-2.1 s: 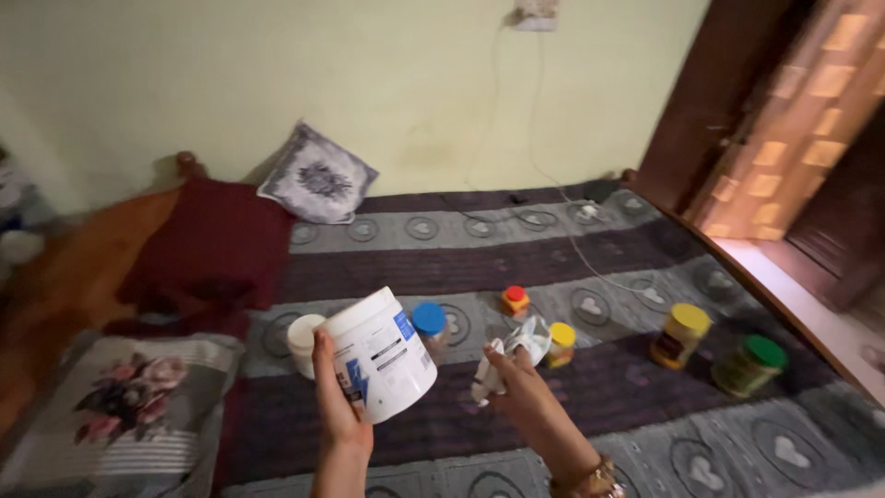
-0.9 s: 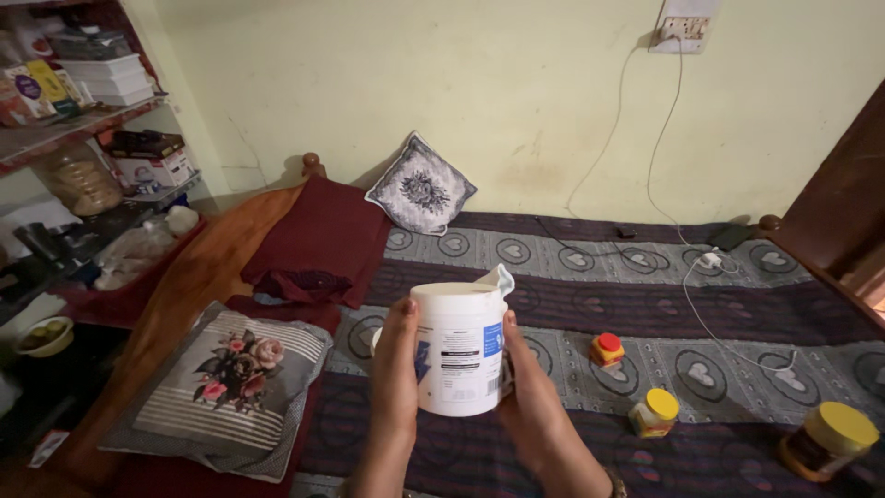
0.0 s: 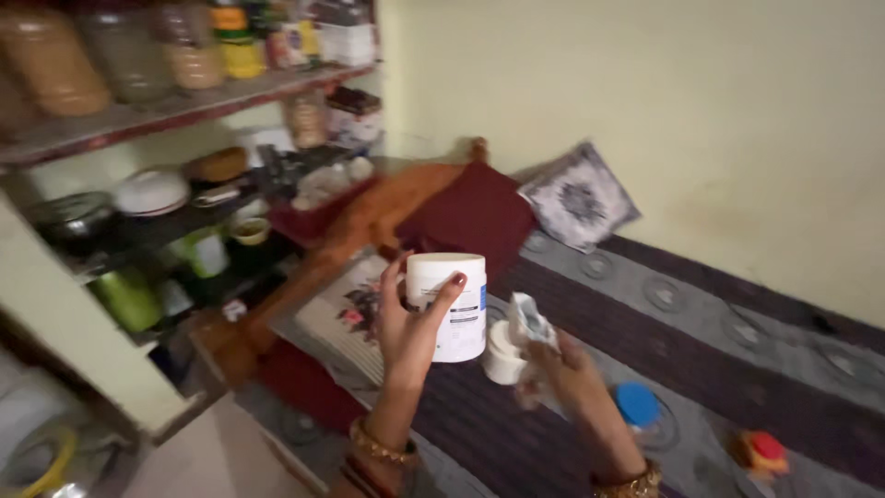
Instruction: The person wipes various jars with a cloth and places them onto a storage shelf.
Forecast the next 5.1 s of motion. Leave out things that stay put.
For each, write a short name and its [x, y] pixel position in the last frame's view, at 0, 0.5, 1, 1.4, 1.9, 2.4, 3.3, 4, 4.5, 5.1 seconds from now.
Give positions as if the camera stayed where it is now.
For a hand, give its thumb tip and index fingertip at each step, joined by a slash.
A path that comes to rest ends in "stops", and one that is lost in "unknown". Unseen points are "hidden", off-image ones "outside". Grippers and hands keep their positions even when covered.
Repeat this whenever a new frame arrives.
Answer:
white tub with blue label: [448, 307] [202, 262] outside outside outside outside outside outside outside outside
white and pale blue cloth: [530, 332] [348, 279] [148, 221] [104, 134] [85, 75] [122, 50] [199, 10] outside outside outside
left hand: [457, 282]/[412, 256] [223, 232]/[224, 205] outside outside outside outside outside outside outside outside
right hand: [532, 345]/[519, 342] [317, 262]/[293, 249] [167, 223]/[160, 214] [133, 97]/[117, 108] [88, 47]/[85, 39] [132, 19]/[118, 18] outside outside outside outside

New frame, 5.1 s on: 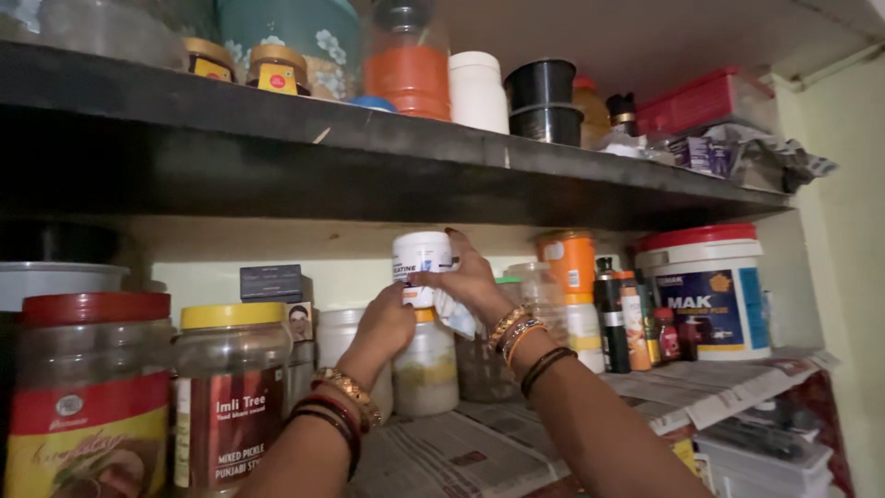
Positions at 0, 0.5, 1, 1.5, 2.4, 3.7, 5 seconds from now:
white tub with blue label: [422, 271] [409, 272] [393, 321] [393, 321] hidden hidden hidden
white and pale blue cloth: [455, 313] [438, 331] [565, 384] outside hidden hidden hidden
left hand: [407, 299]/[412, 286] [407, 312]/[401, 288] [452, 302]/[442, 246] [699, 350]/[676, 270] unknown
right hand: [413, 282]/[450, 232] [413, 289]/[437, 257] [515, 331]/[518, 326] [831, 422]/[837, 424] unknown

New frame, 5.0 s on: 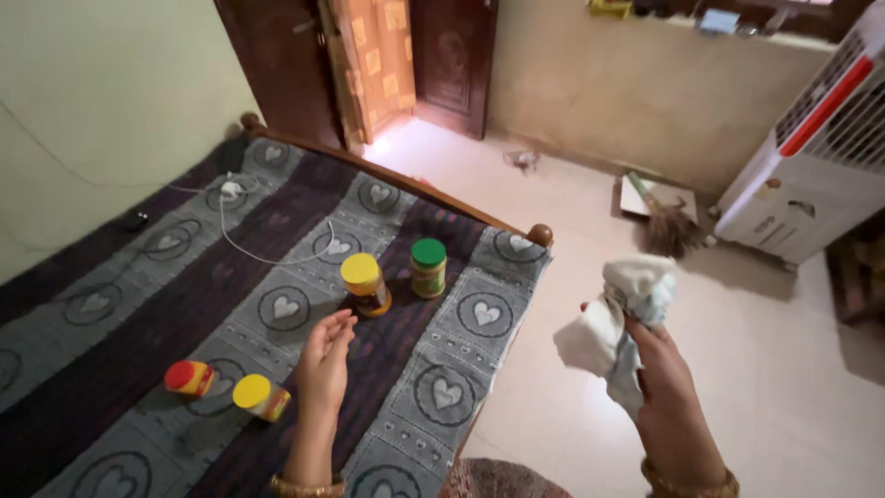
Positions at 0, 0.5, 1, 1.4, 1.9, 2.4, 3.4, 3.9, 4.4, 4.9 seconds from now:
white and pale blue cloth: [618, 325] [572, 234] [527, 240] [436, 191] [437, 156] [446, 190] [454, 173] [446, 189] [447, 221] [473, 223]
large yellow-lidded jar with red label: [365, 285] [376, 292] [390, 259] [462, 207] [406, 168] [432, 213] [412, 192] [405, 176] [407, 188] [364, 273]
left hand: [346, 327]/[347, 314] [382, 308]/[339, 289] [408, 268]/[376, 241] [441, 206]/[435, 207] [421, 156]/[386, 155] [389, 170]/[404, 181] [376, 164]/[389, 153] [400, 148]/[385, 140] [434, 187]/[379, 159] [383, 270]/[346, 255]
right hand: [628, 319]/[613, 301] [599, 214]/[570, 222] [533, 236]/[535, 215] [440, 206]/[431, 173] [446, 167]/[447, 145] [460, 140]/[449, 129] [428, 139]/[407, 152] [424, 154]/[399, 167] [431, 204]/[414, 220] [473, 197]/[456, 218]

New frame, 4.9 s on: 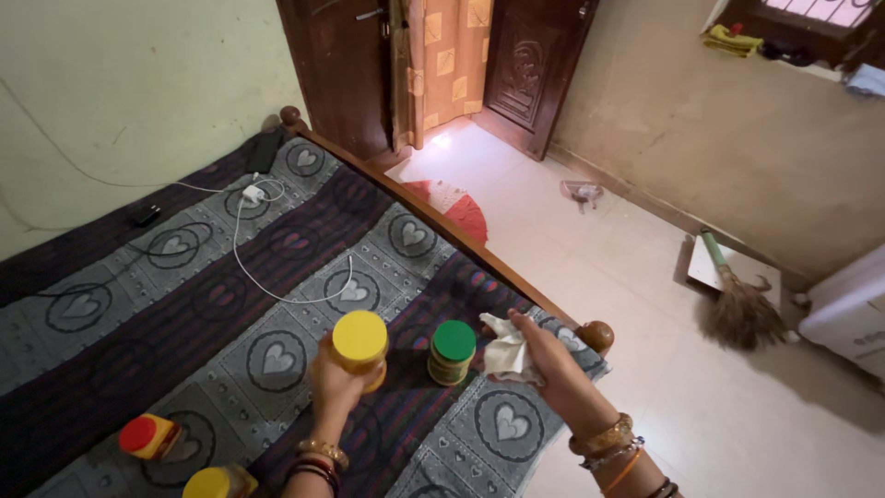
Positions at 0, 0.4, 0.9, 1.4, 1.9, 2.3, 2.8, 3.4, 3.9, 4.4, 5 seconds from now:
white and pale blue cloth: [509, 350] [542, 351] [578, 377] [629, 446] [573, 455] outside outside outside outside outside outside
large yellow-lidded jar with red label: [361, 350] [345, 383] stops
green-lidded jar with green label: [451, 353] [451, 353] [457, 348] [460, 370] [443, 467] outside outside hidden outside outside outside
left hand: [382, 363]/[339, 333] [373, 385]/[313, 347] [467, 363]/[446, 311] [472, 389]/[449, 345] [578, 488]/[559, 424] outside outside outside outside outside outside
right hand: [516, 312]/[487, 334] [553, 315]/[536, 319] [601, 342]/[563, 346] [657, 412]/[615, 410] outside/[529, 462] outside outside outside outside outside outside

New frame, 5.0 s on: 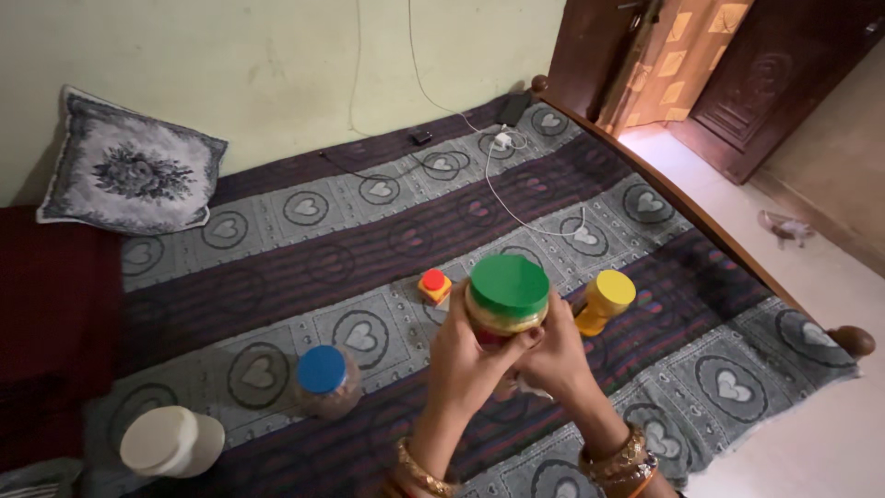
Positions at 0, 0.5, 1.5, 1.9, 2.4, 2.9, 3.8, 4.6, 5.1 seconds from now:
white and pale blue cloth: [530, 387] [574, 389] [560, 404] [543, 415] [539, 429] [550, 348] [596, 345] [597, 286] [553, 259]
large yellow-lidded jar with red label: [604, 302] [604, 302] [604, 302] [604, 302] [604, 302] [604, 302] [604, 302] [588, 302] [533, 283]
green-lidded jar with green label: [506, 307] [550, 327] [537, 345] [519, 357] [503, 366] [471, 375] [442, 312] [432, 320] [415, 322]
clear jar with blue lid: [326, 382] [335, 375] [382, 415] [400, 410] [401, 398] stops
left hand: [540, 332]/[488, 282] [355, 372]/[305, 337] [384, 425]/[363, 377] [402, 429]/[383, 375] [480, 409]/[458, 318] [493, 409]/[467, 326] [465, 324]/[434, 280] [447, 319]/[431, 286] [548, 318]/[519, 260]
right hand: [490, 344]/[518, 285] [529, 346]/[565, 286] [520, 366]/[549, 310] [505, 380]/[532, 315] [487, 398]/[505, 326] [538, 321]/[556, 276] [588, 345]/[582, 334] [579, 300]/[598, 274] [537, 292]/[532, 225]

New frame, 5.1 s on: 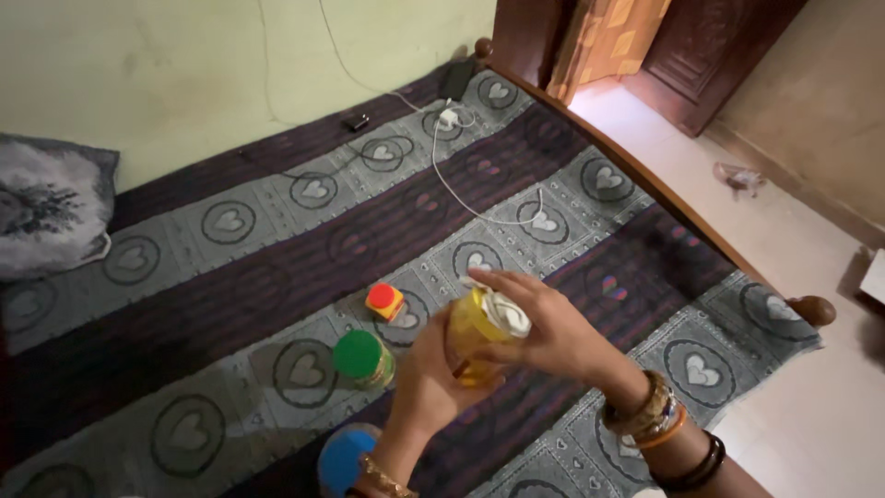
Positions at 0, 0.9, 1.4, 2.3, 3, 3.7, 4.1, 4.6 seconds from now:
white and pale blue cloth: [501, 310] hidden hidden [516, 432] [502, 431] [489, 431] stops
large yellow-lidded jar with red label: [480, 339] [455, 385] [446, 400] [447, 423] outside outside hidden hidden
left hand: [501, 382]/[461, 305] [460, 378]/[445, 311] [398, 355]/[444, 328] [414, 380]/[442, 355] [443, 483]/[495, 436] outside unknown
right hand: [483, 358]/[470, 270] [514, 342]/[486, 310] [516, 345]/[465, 348] [456, 454]/[460, 359] outside/[551, 458] outside outside unknown

